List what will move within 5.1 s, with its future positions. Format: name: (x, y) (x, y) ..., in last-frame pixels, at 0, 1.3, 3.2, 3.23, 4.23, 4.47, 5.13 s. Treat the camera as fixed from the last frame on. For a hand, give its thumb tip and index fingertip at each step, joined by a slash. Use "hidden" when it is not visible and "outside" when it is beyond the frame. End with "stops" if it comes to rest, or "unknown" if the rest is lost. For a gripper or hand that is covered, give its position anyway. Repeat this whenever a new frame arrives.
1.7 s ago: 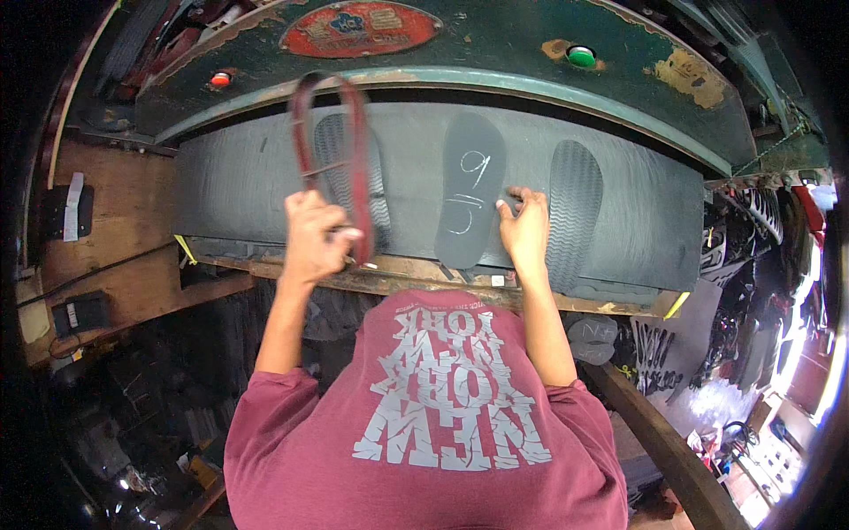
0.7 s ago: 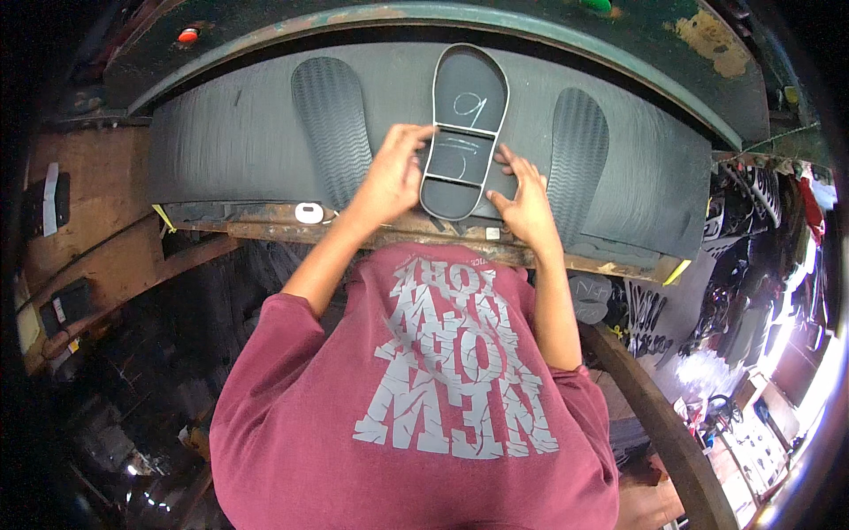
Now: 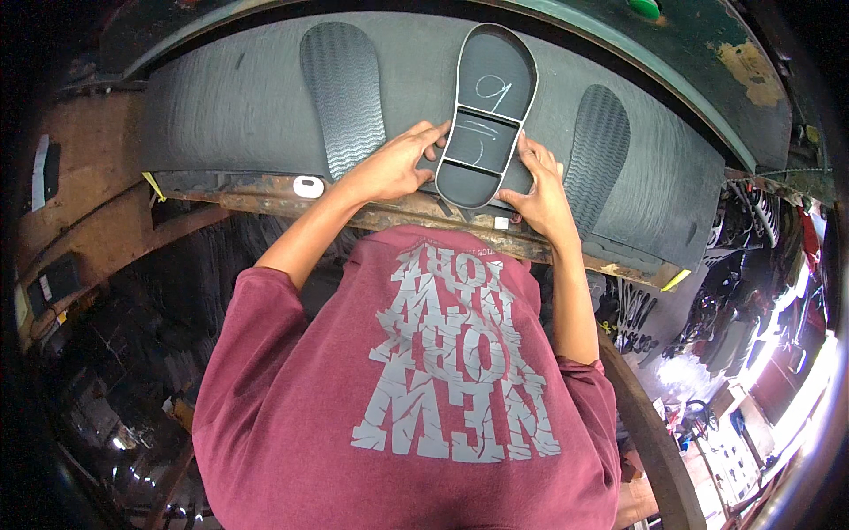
red metal sole-shaped cutting die: (487, 117) (490, 98) (472, 168) stops
gray rubber sole marked 9/5: (487, 117) (490, 99) (473, 179) stops
sliding press table with gray cutting mat: (431, 126) (431, 126) (431, 126) (431, 126) (460, 106) stops
left hand: (430, 177)/(452, 122) (440, 181)/(443, 136) (135, 143)/(110, 144) (135, 142)/(110, 144) (275, 158)/(270, 154) (277, 157)/(274, 154) (293, 151)/(290, 140)
right hand: (499, 198)/(520, 132) (498, 181)/(520, 118) (624, 142)/(699, 151) (625, 141)/(699, 150) (415, 202)/(441, 171) (412, 198)/(438, 170) (426, 182)/(457, 159)

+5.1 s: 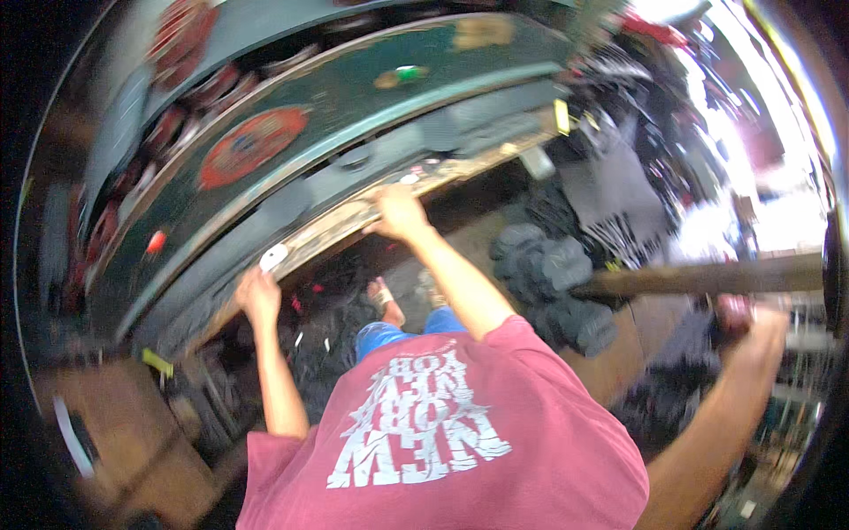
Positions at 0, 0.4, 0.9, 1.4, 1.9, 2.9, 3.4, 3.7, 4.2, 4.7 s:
red metal sole-shaped cutting die: (353, 156) (353, 156) (353, 156) (364, 117) (401, 118) (515, 108) (486, 116) (457, 116) (424, 117) (420, 129)
gray rubber sole marked 9/5: (365, 154) (365, 154) (365, 154) (369, 112) (392, 125) (335, 152) (320, 155) stops
sliding press table with gray cutting mat: (358, 185) (329, 177) (331, 188) (368, 199) stops
left hand: (265, 275)/(259, 270) (262, 261)/(255, 261) (262, 268)/(257, 272) (364, 217)/(358, 212) (429, 188)/(400, 157) (377, 201)/(359, 210) (385, 198)/(363, 190) (414, 192)/(395, 175) (388, 182)/(383, 176) (405, 179)/(402, 163)
right hand: (366, 232)/(374, 203) (365, 220)/(373, 186) (370, 234)/(378, 203) (372, 185)/(373, 160) (423, 179)/(406, 159) (515, 167)/(511, 148) (478, 180)/(483, 163) (447, 185)/(450, 163) (429, 192)/(424, 167) (462, 177)/(448, 138)

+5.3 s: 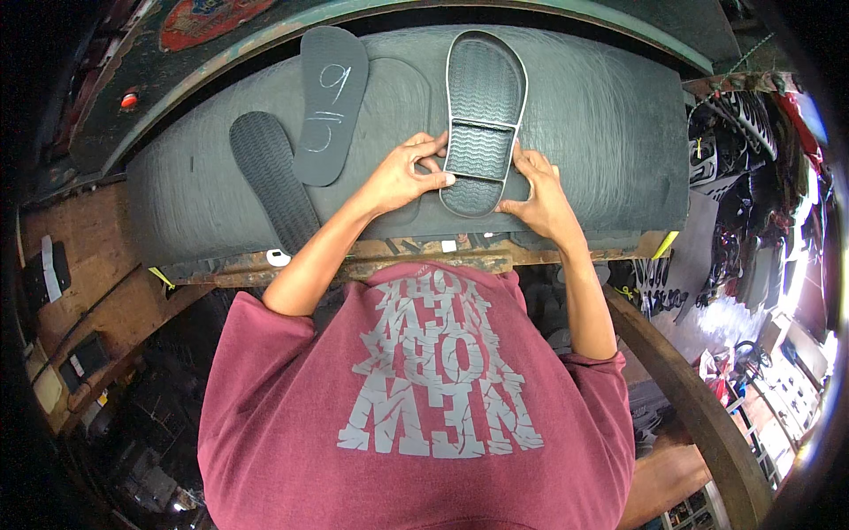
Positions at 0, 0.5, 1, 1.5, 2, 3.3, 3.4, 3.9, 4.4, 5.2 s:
red metal sole-shaped cutting die: (482, 125) (480, 125) (480, 125) (483, 123) (488, 119) (467, 129) (470, 129) (472, 148) (472, 148) hidden
gray rubber sole marked 9/5: (329, 107) (329, 107) (329, 107) (329, 107) (360, 150) (361, 163) stops
gray rubber sole with zigzag tread: (482, 129) (480, 127) (480, 129) (481, 126) (481, 126) (468, 134) (471, 134) (471, 151) (471, 151) hidden
left hand: (452, 182)/(452, 137) (452, 185)/(448, 140) (445, 180)/(445, 141) (375, 129)/(364, 103) (361, 169)/(327, 139) (427, 198)/(440, 158) (428, 196)/(438, 154) (109, 210)/(109, 187) (118, 262)/(108, 262) (131, 263)/(120, 273)
right hand: (499, 209)/(512, 141) (501, 211)/(509, 142) (500, 209)/(510, 142) (504, 202)/(510, 140) (518, 190)/(517, 136) (482, 217)/(501, 172) (487, 216)/(502, 174) (511, 26)/outside (480, 122)/(562, 82) (450, 156)/(511, 117)

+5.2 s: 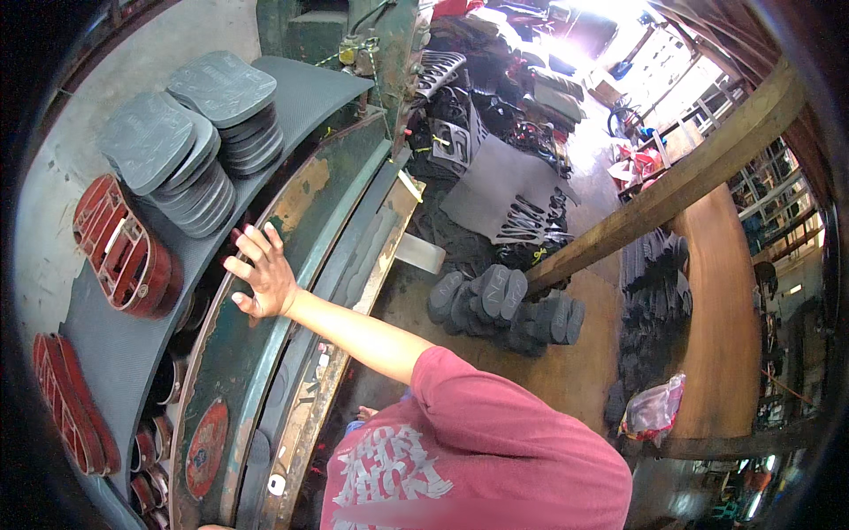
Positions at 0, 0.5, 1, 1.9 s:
sliding press table with gray cutting mat: (302, 364) (302, 364) (285, 332) (254, 368)
left hand: outside outside (282, 436)/(270, 436) (252, 454)/(245, 454)
right hand: (233, 299)/(225, 259) (281, 325)/(270, 298) (308, 393)/(294, 372) (300, 377)/(283, 350)

